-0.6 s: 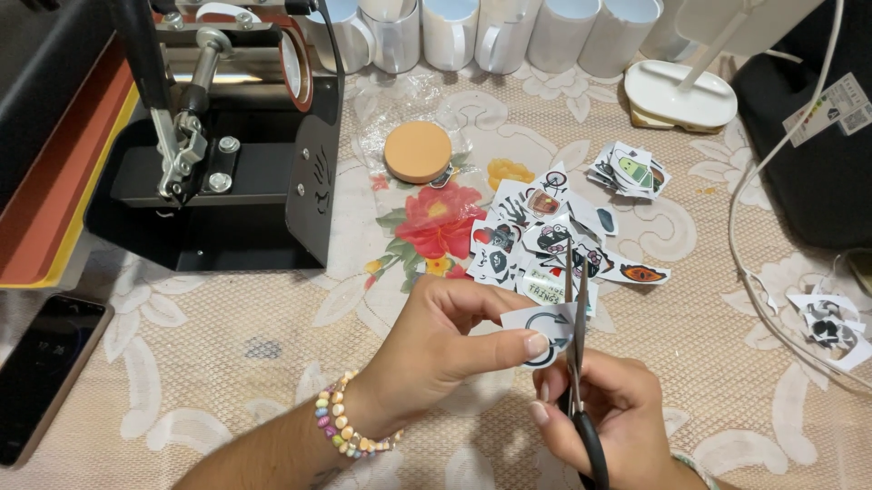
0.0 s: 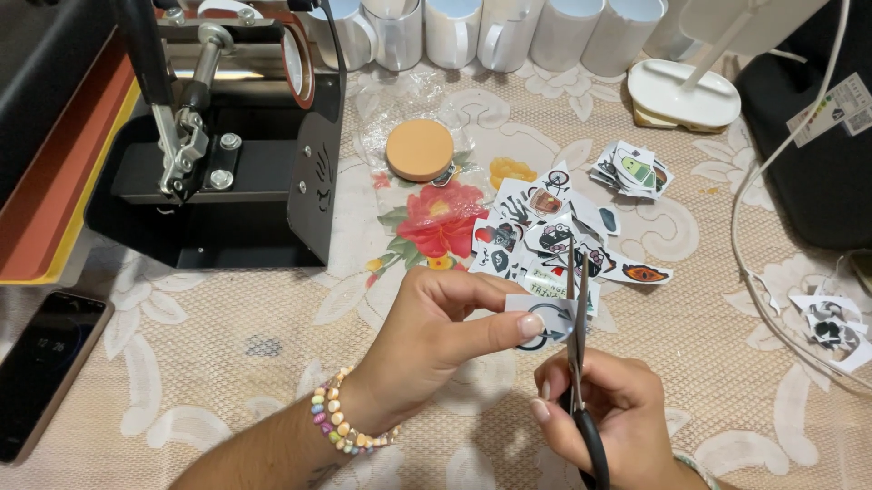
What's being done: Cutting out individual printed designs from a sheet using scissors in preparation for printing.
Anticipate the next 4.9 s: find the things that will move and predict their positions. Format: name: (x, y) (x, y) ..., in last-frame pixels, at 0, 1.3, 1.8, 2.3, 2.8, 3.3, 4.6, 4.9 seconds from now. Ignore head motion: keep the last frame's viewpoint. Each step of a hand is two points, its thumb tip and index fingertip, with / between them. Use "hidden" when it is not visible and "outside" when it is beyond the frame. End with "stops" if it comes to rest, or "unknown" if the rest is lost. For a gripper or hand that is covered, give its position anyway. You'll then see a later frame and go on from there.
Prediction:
black-handled scissors: (576, 378) (569, 382) (574, 378) (572, 395) (569, 397) (575, 389) stops
paper cutout with black circular arrows: (541, 320) (538, 330) (542, 334) (535, 341) (528, 340) (541, 334) (540, 340) (545, 334)
left hand: (539, 329)/(534, 321) (559, 337)/(543, 387) (565, 342)/(547, 387) (547, 362)/(542, 355) (541, 360)/(529, 349) (554, 348)/(547, 372) (547, 357)/(542, 358) (554, 351)/(540, 369)
right hand: (533, 401)/(551, 402) (524, 405)/(544, 403) (529, 403)/(550, 401) (530, 426)/(547, 418) (525, 428)/(548, 426) (531, 420)/(548, 412) (532, 423)/(553, 418) (536, 418)/(556, 415)

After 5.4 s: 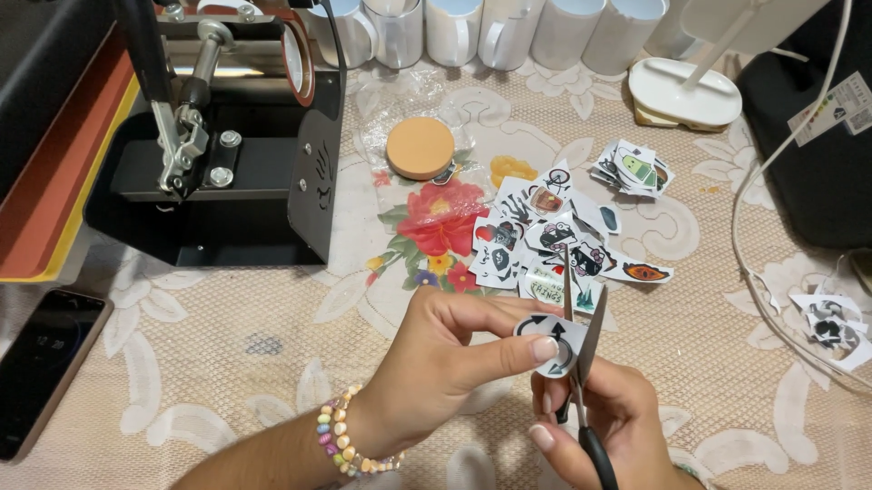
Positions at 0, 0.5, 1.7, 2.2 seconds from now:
paper cutout with black circular arrows: (550, 342) (543, 344) (533, 355) (532, 357)
left hand: (554, 350)/(549, 355) (547, 353)/(542, 354) (542, 361)/(524, 361) (541, 364)/(518, 364)

